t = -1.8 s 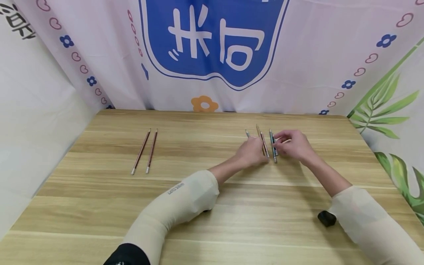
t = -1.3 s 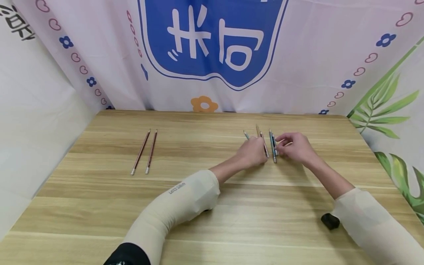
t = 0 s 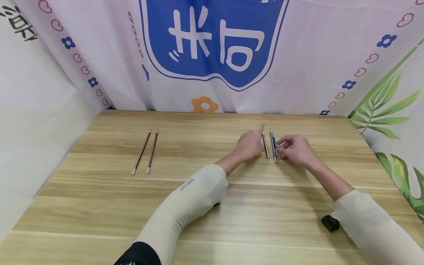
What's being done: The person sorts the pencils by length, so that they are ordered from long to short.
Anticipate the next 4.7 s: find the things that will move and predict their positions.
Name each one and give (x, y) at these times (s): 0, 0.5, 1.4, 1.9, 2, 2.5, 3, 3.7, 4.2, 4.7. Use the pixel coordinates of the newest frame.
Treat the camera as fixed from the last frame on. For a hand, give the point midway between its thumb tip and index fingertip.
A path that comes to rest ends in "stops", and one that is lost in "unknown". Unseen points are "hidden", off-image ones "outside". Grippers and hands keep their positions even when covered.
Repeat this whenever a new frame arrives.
yellow wooden pencil: (260, 136) (256, 136) (237, 127) (225, 128) (223, 126) (215, 124) (209, 125) (194, 128) (187, 132) (183, 134)
medium blue pencil: (273, 146) (273, 146) (272, 145) (271, 145) (271, 145) (271, 144) (272, 143) (270, 137) (266, 138) (260, 139)
left hand: (253, 147) (250, 145) (228, 140) (218, 136) (216, 136) (208, 136) (202, 135) (190, 137) (182, 139) (177, 142)
right hand: (271, 148) (267, 150) (265, 149) (265, 149) (265, 149) (267, 149) (268, 147) (265, 142) (260, 142) (254, 142)

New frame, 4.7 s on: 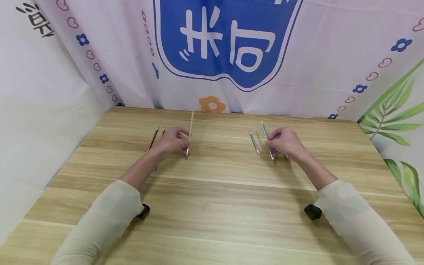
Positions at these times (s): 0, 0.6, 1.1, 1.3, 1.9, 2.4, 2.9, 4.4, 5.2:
yellow wooden pencil: (190, 132) (185, 136) (182, 138) (180, 139) (173, 143) (170, 146) stops
medium blue pencil: (267, 141) (261, 142) (252, 141) (248, 142) (242, 142) (238, 143) (234, 142) (216, 143) (209, 145)
left hand: (184, 140) (180, 138) (178, 140) (176, 140) (170, 147) (167, 150) (167, 153) (166, 145) (166, 144)
right hand: (261, 143) (254, 143) (246, 143) (242, 143) (237, 144) (232, 144) (229, 143) (211, 144) (202, 146)

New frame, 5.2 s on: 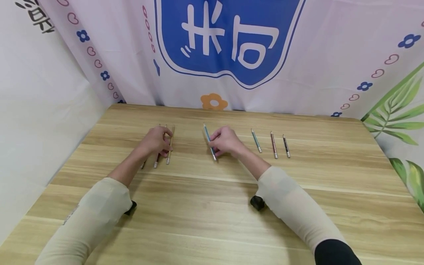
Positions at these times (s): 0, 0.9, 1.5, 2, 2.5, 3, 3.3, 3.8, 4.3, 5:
medium blue pencil: (210, 143) (197, 144) (190, 144) (185, 144) (182, 143) stops
right hand: (204, 144) (192, 145) (184, 144) (179, 144) stops

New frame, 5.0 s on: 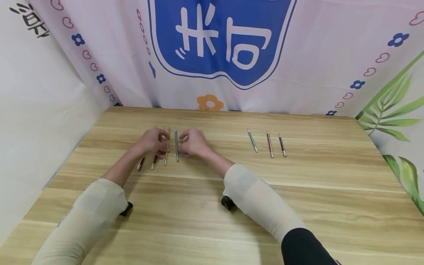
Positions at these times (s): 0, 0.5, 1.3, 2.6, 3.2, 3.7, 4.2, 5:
left hand: (165, 144) (165, 140) (183, 135) (216, 137) (232, 139) (245, 140) (256, 140) (267, 139)
right hand: (174, 143) (185, 143) (202, 141) (235, 138) (249, 138) (260, 137) (268, 137) (279, 136)

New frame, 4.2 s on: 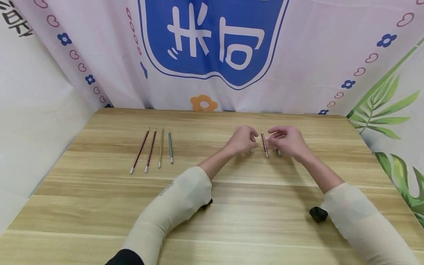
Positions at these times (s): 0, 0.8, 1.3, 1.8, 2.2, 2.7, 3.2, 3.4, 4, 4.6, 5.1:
short red pencil: (264, 144) (264, 144) (264, 144) (265, 145) (265, 144) (264, 141) (262, 138) (260, 137) (252, 135) (242, 133) (232, 134)
left hand: (251, 141) (261, 139) (261, 144) (261, 143) (263, 143) (263, 140) (260, 136) (260, 135) (250, 130) (242, 129) (233, 130)
right hand: (262, 137) (273, 136) (277, 136) (275, 136) (273, 137) (270, 135) (267, 134) (264, 134) (257, 132) (249, 131) (243, 133)

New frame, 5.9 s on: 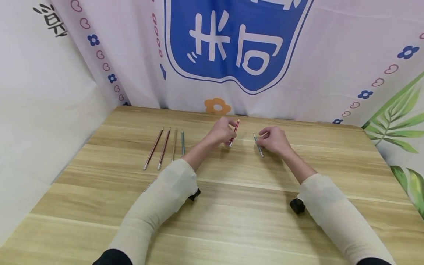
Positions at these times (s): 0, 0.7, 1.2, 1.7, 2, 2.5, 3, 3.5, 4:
short red pencil: (235, 133) (218, 132) (210, 132) (202, 135) (197, 136) (192, 139) (192, 144) stops
short light blue pencil: (258, 145) (259, 145) (260, 145) (257, 147) (254, 147) (250, 147) (252, 146) (251, 145) (248, 147)
left hand: (230, 131) (214, 130) (205, 130) (198, 132) (193, 134) (188, 136) (188, 140) stops
right hand: (251, 139) (250, 141) (250, 141) (246, 140) (243, 140) (238, 140) stops

